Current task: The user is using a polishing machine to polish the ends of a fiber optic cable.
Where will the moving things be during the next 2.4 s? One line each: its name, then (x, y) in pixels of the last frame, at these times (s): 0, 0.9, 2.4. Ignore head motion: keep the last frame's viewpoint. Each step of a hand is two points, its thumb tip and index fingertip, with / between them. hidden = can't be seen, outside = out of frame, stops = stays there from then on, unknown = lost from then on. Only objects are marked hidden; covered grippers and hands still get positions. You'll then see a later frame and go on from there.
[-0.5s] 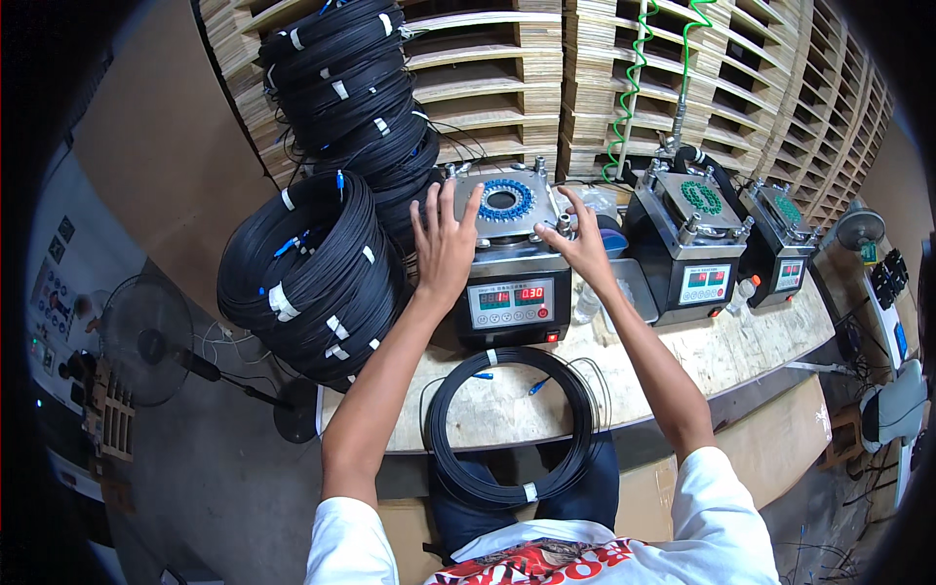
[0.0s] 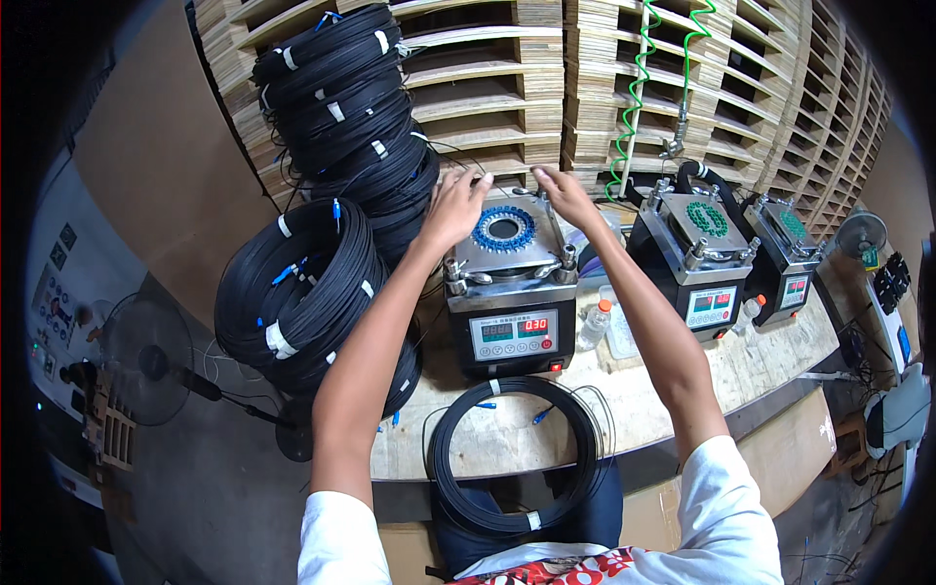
left hand: (491, 179)/(477, 168) (464, 213)/(465, 199) (421, 411)/(432, 386)
right hand: (537, 173)/(535, 170) (539, 200)/(535, 196) (585, 391)/(574, 371)

